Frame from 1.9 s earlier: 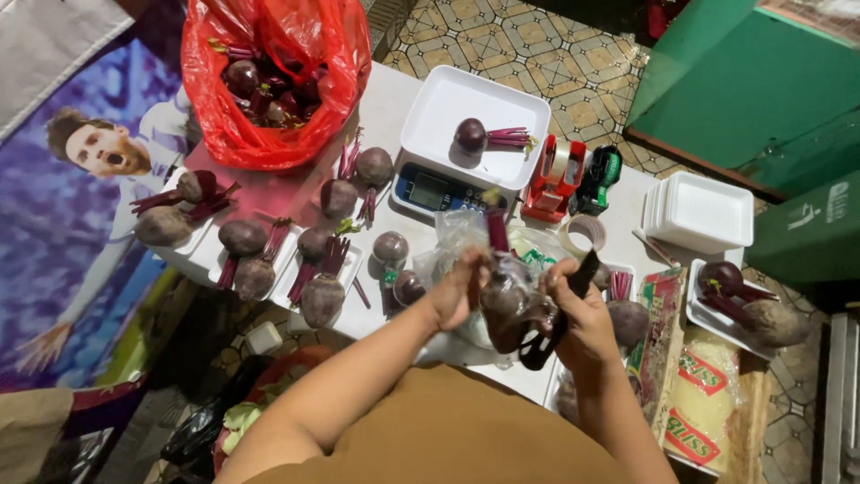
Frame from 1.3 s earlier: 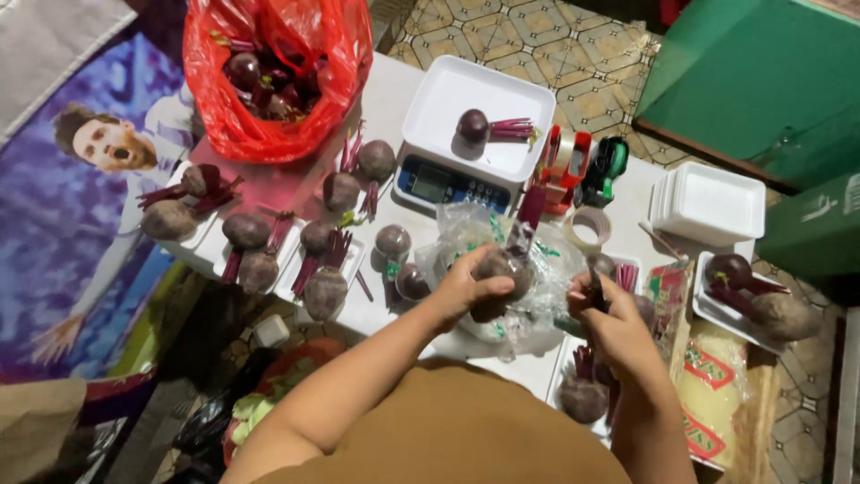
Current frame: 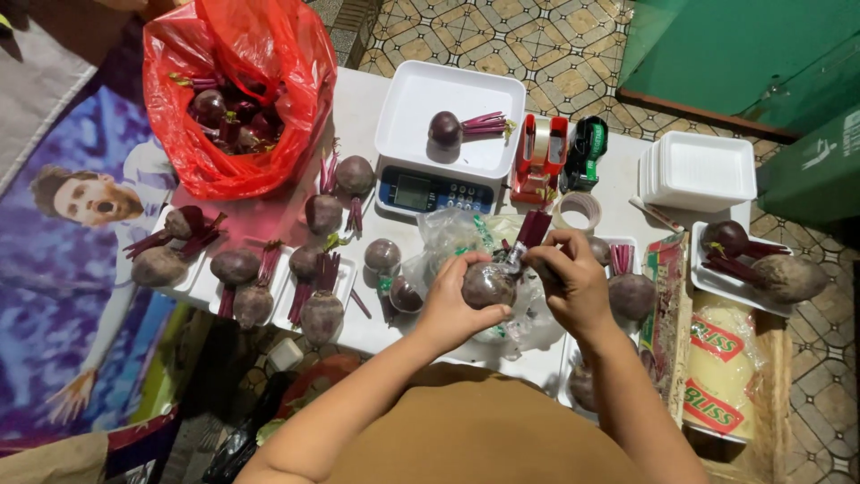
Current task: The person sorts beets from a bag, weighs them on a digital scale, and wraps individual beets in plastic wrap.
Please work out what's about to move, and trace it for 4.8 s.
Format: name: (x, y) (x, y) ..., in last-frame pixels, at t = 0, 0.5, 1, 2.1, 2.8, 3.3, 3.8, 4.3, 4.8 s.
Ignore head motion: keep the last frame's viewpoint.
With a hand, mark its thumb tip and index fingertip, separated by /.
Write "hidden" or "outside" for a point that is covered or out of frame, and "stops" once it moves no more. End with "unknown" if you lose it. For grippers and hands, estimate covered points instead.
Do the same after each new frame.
large dusty beet with stalks: (489, 284) (487, 288) (498, 323) (478, 279) (440, 236) (468, 264) (467, 258) (465, 310) (359, 301)
black knife: (548, 273) (542, 285) (595, 262) (512, 332) (559, 299) (530, 297) (519, 332) (605, 283) (752, 290)
clear plastic wrapper: (505, 266) (507, 276) (534, 295) (483, 277) (446, 260) (484, 277) (487, 300) (545, 292) (701, 209)
left hand: (506, 315)/(487, 262) (501, 319)/(485, 268) (491, 355)/(509, 298) (462, 261)/(483, 269) (431, 234)/(437, 207) (447, 245)/(481, 244) (458, 239)/(470, 237) (455, 276)/(517, 296) (359, 302)/(395, 255)
right hand: (534, 254)/(526, 255) (546, 270)/(533, 270) (561, 268)/(534, 251) (490, 324)/(478, 324) (541, 265)/(535, 252) (491, 263)/(498, 267) (507, 291)/(515, 307) (581, 257)/(577, 256) (787, 222)/(769, 239)

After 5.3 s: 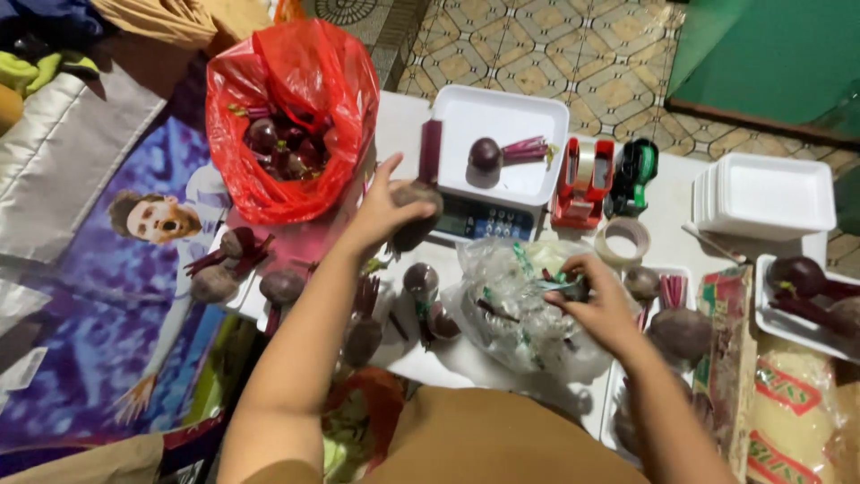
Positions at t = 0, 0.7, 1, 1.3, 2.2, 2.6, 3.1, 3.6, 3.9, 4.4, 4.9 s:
large dusty beet with stalks: (414, 212) (456, 144) (456, 137) stops
black knife: (575, 288) (571, 326) (624, 353) (645, 411) (485, 352) (495, 330) (519, 344) (532, 359) (545, 379) (709, 396) (803, 443)
left hand: (436, 213)/(401, 155) (474, 139)/(451, 96) (465, 148)/(442, 107) (429, 226)/(413, 201) (448, 387)/(452, 384) (309, 291)/(291, 276) (280, 315)/(250, 283) (375, 288)/(348, 246) (418, 247)/(400, 188) (484, 276)/(496, 228) (396, 260)/(402, 235)
right hand: (545, 296)/(562, 267) (551, 328)/(560, 308) (599, 350)/(607, 335) (632, 388)/(637, 369) (492, 315)/(488, 307) (483, 323)/(482, 318) (508, 335)/(507, 332) (522, 351)/(520, 347) (537, 368)/(531, 361) (694, 386)/(690, 373) (780, 428)/(786, 415)

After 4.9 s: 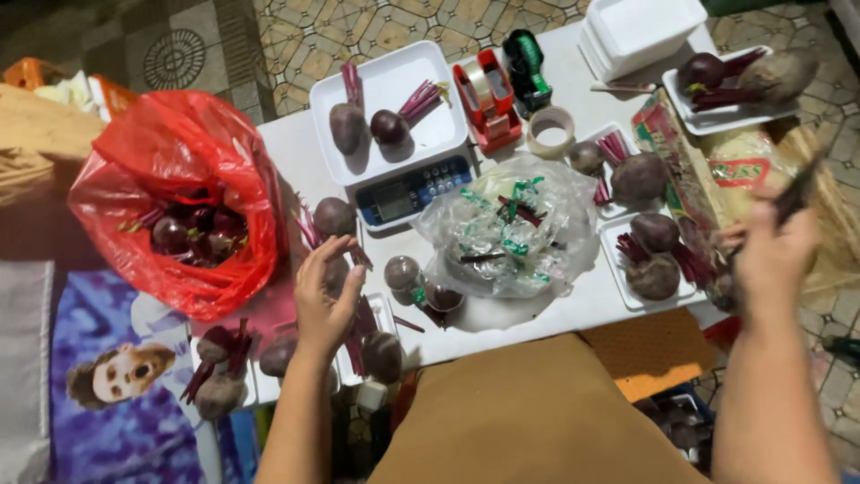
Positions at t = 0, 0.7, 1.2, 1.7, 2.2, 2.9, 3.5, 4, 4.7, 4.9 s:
large dusty beet with stalks: (347, 126) (347, 126) (347, 126) (347, 126) (347, 126) (347, 126) (347, 126) (347, 126) (334, 157) (345, 219)
small shiny dark beet with stalks: (388, 128) (388, 128) (388, 128) (388, 128) (388, 128) (380, 137) (371, 154) (320, 262) (330, 284) (309, 289)
black knife: (782, 208) (621, 144) (630, 48) (612, 50) outside (397, 161) (357, 148) (356, 147) (356, 147) (355, 196)
white foam tray: (648, 19) (648, 19) (648, 19) (647, 21) outside (348, 296) (352, 270) (340, 260) (353, 286) (332, 289)
left hand: (359, 269)/(350, 244) (309, 340)/(297, 325) (341, 360)/(329, 347) (358, 365)/(348, 351) (370, 357)/(360, 343) (337, 313)/(335, 308) (338, 287)/(343, 282) (282, 279)/(327, 251) (289, 309)/(300, 289) (290, 291)/(281, 283)
right hand: (758, 208)/(757, 194) (599, 157)/(600, 148) (623, 61)/(642, 52) (620, 68)/(624, 65) (639, 1)/outside (404, 175)/(378, 150) (353, 187)/(345, 144) (312, 261)/(299, 238) (333, 155)/(346, 152) (338, 230)/(330, 196)

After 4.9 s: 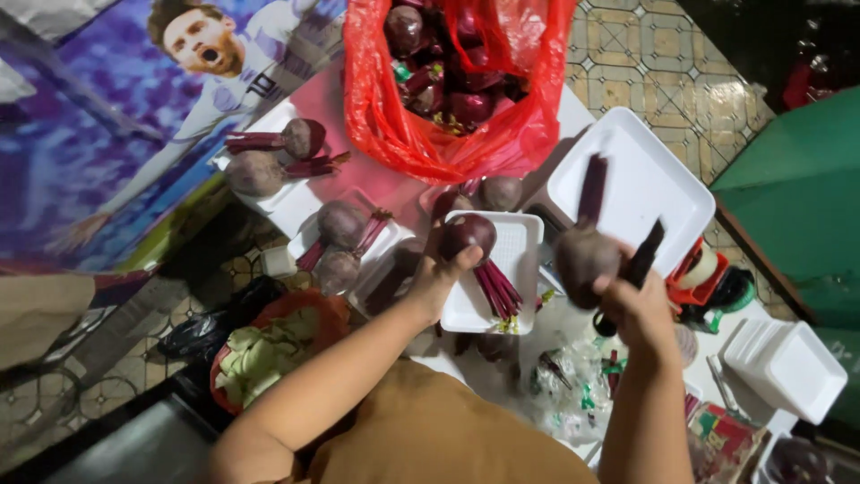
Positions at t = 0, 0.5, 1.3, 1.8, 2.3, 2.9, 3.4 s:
large dusty beet with stalks: (587, 262) (547, 324) outside outside outside outside outside
small shiny dark beet with stalks: (466, 238) (501, 261) (717, 458) outside outside outside outside
black knife: (632, 273) (576, 338) outside outside outside outside outside
white foam tray: (492, 272) (518, 293) outside outside outside outside outside
left hand: (487, 246)/(461, 209) (511, 273)/(495, 243) outside/(699, 420) outside outside outside outside/(849, 461)
right hand: (587, 273)/(598, 231) (535, 351)/(564, 296) outside outside outside outside outside

